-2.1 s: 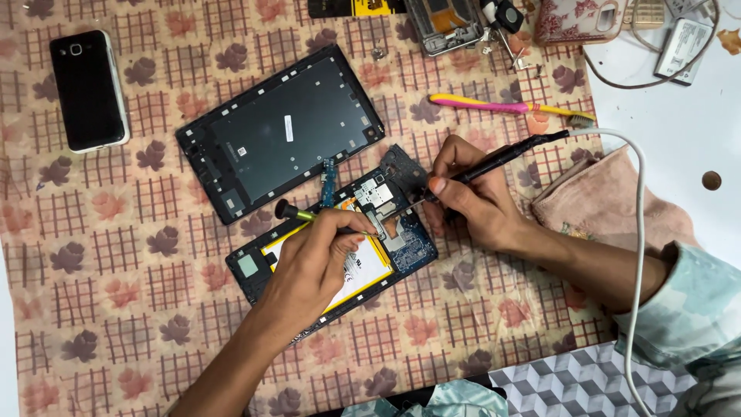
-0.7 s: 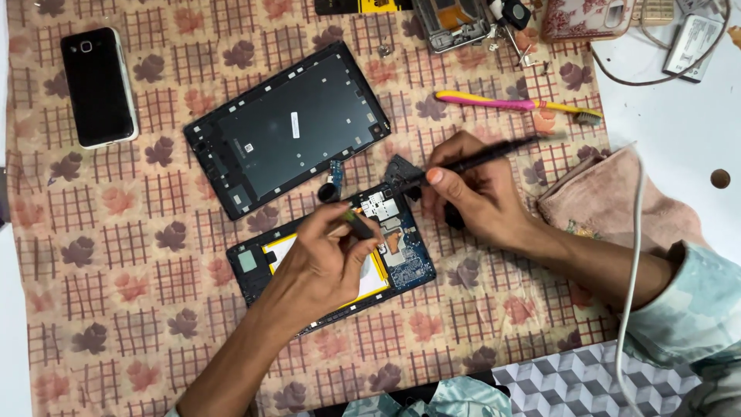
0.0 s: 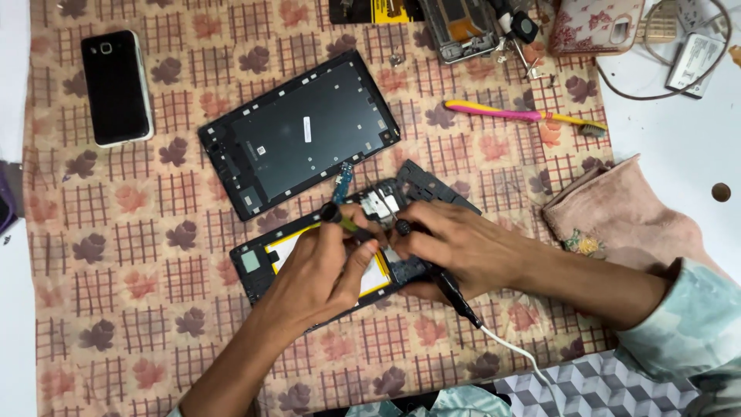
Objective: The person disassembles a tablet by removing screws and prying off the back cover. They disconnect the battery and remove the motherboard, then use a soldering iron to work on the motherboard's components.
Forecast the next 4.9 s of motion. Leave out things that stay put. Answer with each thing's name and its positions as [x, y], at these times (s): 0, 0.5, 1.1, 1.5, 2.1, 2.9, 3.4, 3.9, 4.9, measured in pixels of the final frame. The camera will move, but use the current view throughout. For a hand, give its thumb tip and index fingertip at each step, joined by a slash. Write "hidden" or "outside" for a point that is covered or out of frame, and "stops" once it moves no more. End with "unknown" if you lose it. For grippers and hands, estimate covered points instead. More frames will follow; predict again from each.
black soldering iron with white cord: [442, 278] [438, 281] [473, 187] [494, 177] [472, 202] [494, 186] [480, 248] [499, 235] [514, 252]
green and black screwdriver: [350, 227] [339, 191] [336, 197] [319, 187] [319, 183] [316, 182] [313, 179] [317, 178] [324, 185]
opened tablet body with battery and motherboard: [333, 255] [325, 247] [324, 234] stops
left hand: [372, 243]/[359, 227] [357, 205]/[347, 194] [357, 212]/[352, 196] [340, 202]/[338, 183] [337, 199]/[333, 180] [334, 195]/[333, 180] [334, 193]/[331, 179] [335, 192]/[334, 177] [344, 202]/[342, 186]
right hand: [409, 295]/[405, 254] [397, 284]/[407, 251] [445, 195]/[420, 185] [454, 191]/[455, 187] [447, 195]/[441, 185] [516, 172]/[487, 181] [487, 256]/[456, 254] [484, 237]/[465, 249] [492, 245]/[469, 262]

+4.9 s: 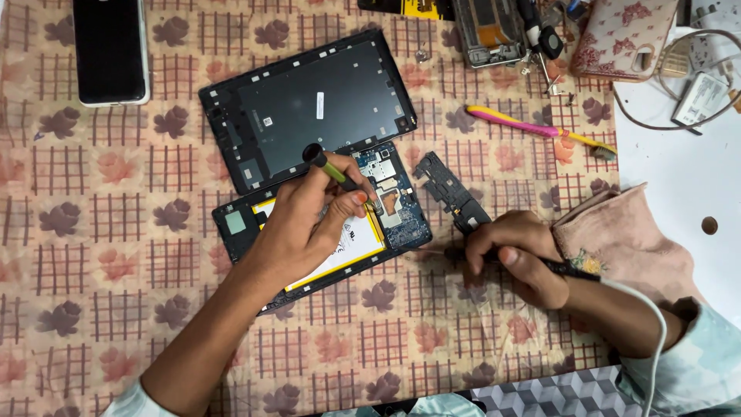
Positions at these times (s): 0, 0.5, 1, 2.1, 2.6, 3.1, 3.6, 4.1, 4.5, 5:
black soldering iron with white cord: [527, 262] [517, 269] [550, 264] [533, 219] [645, 222] [581, 253] [531, 234] stops
right hand: [506, 254]/[478, 269] [502, 268]/[469, 263] [554, 262]/[491, 256] [515, 201]/[480, 229] [650, 196]/[599, 220] [572, 232]/[529, 252] [507, 209]/[473, 228] [505, 205]/[471, 222] stops

